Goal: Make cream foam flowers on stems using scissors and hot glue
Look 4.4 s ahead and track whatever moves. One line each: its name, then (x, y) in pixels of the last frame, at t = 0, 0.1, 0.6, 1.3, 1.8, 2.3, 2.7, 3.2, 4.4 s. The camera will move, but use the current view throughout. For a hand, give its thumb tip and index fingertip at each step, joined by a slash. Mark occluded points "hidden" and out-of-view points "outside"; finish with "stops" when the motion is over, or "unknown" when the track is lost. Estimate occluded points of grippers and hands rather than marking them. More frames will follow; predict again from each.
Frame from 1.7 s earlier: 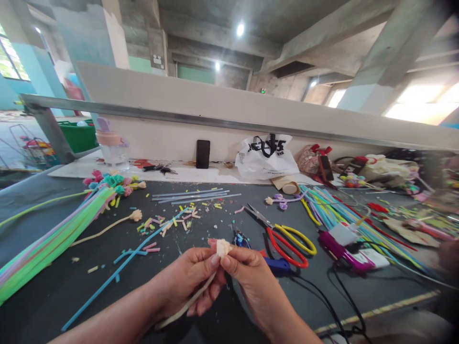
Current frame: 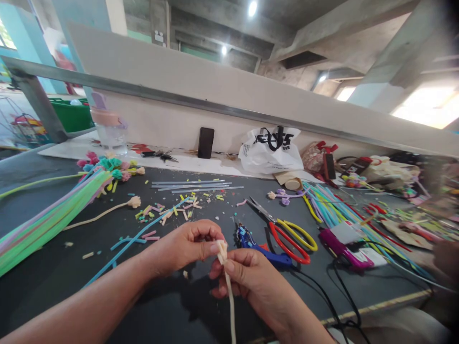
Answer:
cream foam flower on a stem: (222, 253) (223, 254) (226, 245) (222, 236) (226, 247) (224, 243) (213, 229) stops
blue hot glue gun: (260, 250) (260, 250) (260, 250) (260, 250) (260, 250) (260, 250) (260, 250) (253, 254) (256, 262)
left hand: (224, 247)/(224, 250) (225, 248)/(224, 250) (228, 254)/(231, 255) (226, 240)/(230, 248) (234, 256)/(233, 261) (228, 251)/(226, 258) (217, 237)/(218, 241) (215, 236)/(215, 240) (218, 235)/(214, 238)
right hand: (223, 261)/(215, 270) (221, 260)/(215, 271) (228, 252)/(217, 267) (229, 248)/(221, 265) (232, 246)/(234, 257) (233, 252)/(232, 259) (235, 257)/(227, 263) (277, 272)/(255, 243) (240, 266)/(257, 276)

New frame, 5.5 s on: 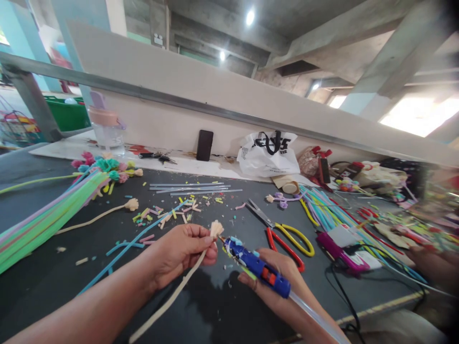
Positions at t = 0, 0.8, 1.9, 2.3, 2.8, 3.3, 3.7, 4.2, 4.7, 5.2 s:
cream foam flower on a stem: (216, 230) (207, 218) (211, 223) (216, 231) (219, 242) (219, 245) stops
blue hot glue gun: (258, 267) (248, 246) (288, 267) stops
left hand: (217, 239)/(214, 242) (204, 230)/(208, 229) (209, 235)/(210, 238) (217, 240)/(212, 246) (215, 249)/(213, 258) (216, 254)/(214, 261) (214, 256)/(213, 264) (217, 256)/(212, 266) (216, 251)/(208, 258) (217, 249)/(209, 259)
right hand: (241, 274)/(260, 281) (247, 244)/(242, 242) (221, 250)/(219, 253) (240, 226)/(239, 234) (237, 240)/(232, 250) (237, 247)/(227, 254) (239, 251)/(225, 258) (237, 252)/(224, 258) (230, 248)/(219, 254) (223, 250)/(217, 245)

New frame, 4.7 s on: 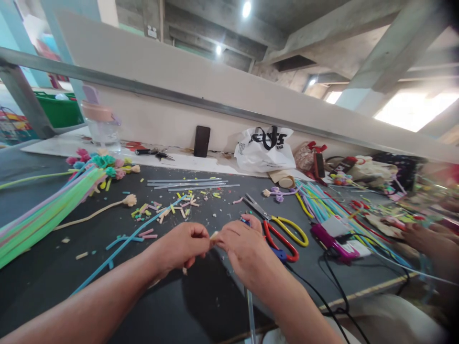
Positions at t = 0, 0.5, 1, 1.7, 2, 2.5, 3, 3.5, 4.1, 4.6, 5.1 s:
cream foam flower on a stem: (214, 237) (217, 239) (217, 243) (218, 222) (221, 219) (224, 224) (229, 227) (228, 226) (220, 218) (222, 221) (224, 225)
left hand: (215, 243)/(207, 250) (216, 241)/(209, 250) (216, 239)/(212, 259) (218, 227)/(214, 236) (222, 229)/(217, 235) (226, 235)/(216, 240) (227, 238)/(220, 246) (226, 237)/(221, 246) (221, 232)/(217, 240) (220, 237)/(216, 243) (222, 240)/(218, 247)
right hand: (228, 239)/(217, 245) (221, 241)/(216, 237) (223, 241)/(219, 240) (235, 220)/(229, 216) (235, 221)/(228, 236) (228, 230)/(216, 230) (225, 234)/(218, 230) (220, 241)/(214, 230) (246, 228)/(249, 253) (247, 230)/(247, 246) (239, 229)/(237, 242)

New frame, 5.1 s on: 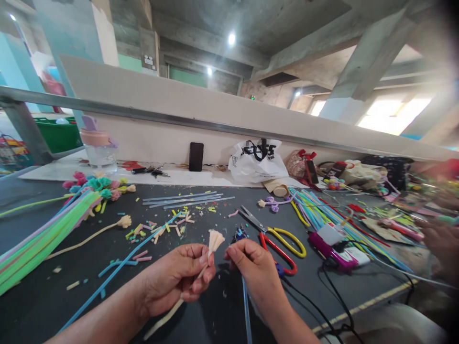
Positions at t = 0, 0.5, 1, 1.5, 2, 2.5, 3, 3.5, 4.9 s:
cream foam flower on a stem: (214, 242) (220, 250) (221, 254) (218, 247) (207, 236) (200, 233) (217, 225) (220, 224) (237, 218)
left hand: (212, 257)/(209, 265) (216, 266)/(214, 274) (218, 269)/(216, 279) (215, 262)/(212, 272) (214, 252)/(206, 257) (212, 248)/(203, 255) (196, 241)/(199, 241) (218, 255)/(213, 260) (216, 252)/(213, 264)
right hand: (230, 245)/(229, 259) (226, 258)/(224, 235) (223, 259)/(224, 246) (241, 244)/(234, 230) (227, 246)/(220, 248) (205, 260)/(208, 263) (223, 252)/(219, 258) (224, 256)/(224, 260) (230, 253)/(230, 266)

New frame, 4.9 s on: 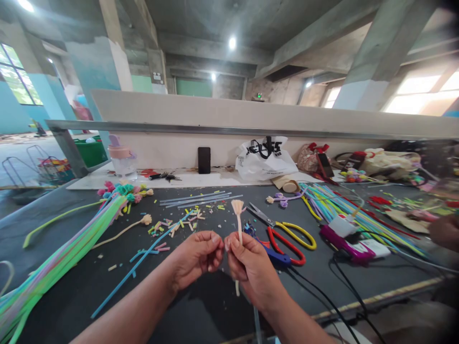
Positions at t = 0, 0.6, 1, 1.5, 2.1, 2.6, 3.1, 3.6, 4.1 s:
cream foam flower on a stem: (237, 209) (230, 212) (214, 221) (230, 213) (237, 211) (218, 220) (223, 224) (230, 234) (230, 235)
left hand: (221, 239)/(220, 250) (224, 247)/(219, 245) (225, 254)/(216, 253) (225, 248)/(218, 253) (218, 235)/(218, 246) (223, 241)/(228, 246) (226, 248)/(221, 258) (233, 261)/(223, 271) (232, 263)/(220, 270)
right hand: (232, 238)/(233, 250) (221, 246)/(229, 253) (222, 253)/(226, 256) (218, 246)/(229, 252) (224, 244)/(234, 251) (210, 255)/(221, 262) (236, 234)/(227, 234) (231, 237)/(223, 237) (229, 239)/(224, 241)

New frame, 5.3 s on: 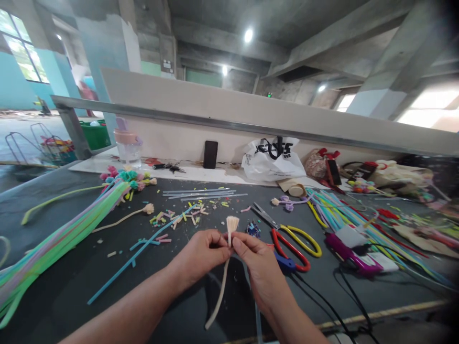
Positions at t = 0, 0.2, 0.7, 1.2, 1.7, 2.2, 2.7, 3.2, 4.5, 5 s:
cream foam flower on a stem: (232, 226) (236, 229) (231, 229) (230, 229) (235, 227) (222, 221) (234, 230) (238, 238) (234, 246) (231, 246)
left hand: (235, 249)/(226, 255) (236, 252)/(224, 257) (218, 224)/(217, 230) (217, 227)/(218, 228) (230, 238)/(230, 239) (228, 236)/(226, 243) (230, 241)/(230, 247) (232, 247)/(230, 253) (236, 255)/(235, 250) (234, 250)/(230, 246)
right hand: (233, 240)/(229, 235) (231, 242)/(228, 243) (232, 240)/(230, 251) (235, 239)/(233, 249) (236, 240)/(240, 246) (235, 243)/(234, 251) (257, 229)/(253, 246) (255, 237)/(249, 221) (236, 242)/(237, 242) (234, 240)/(236, 239)

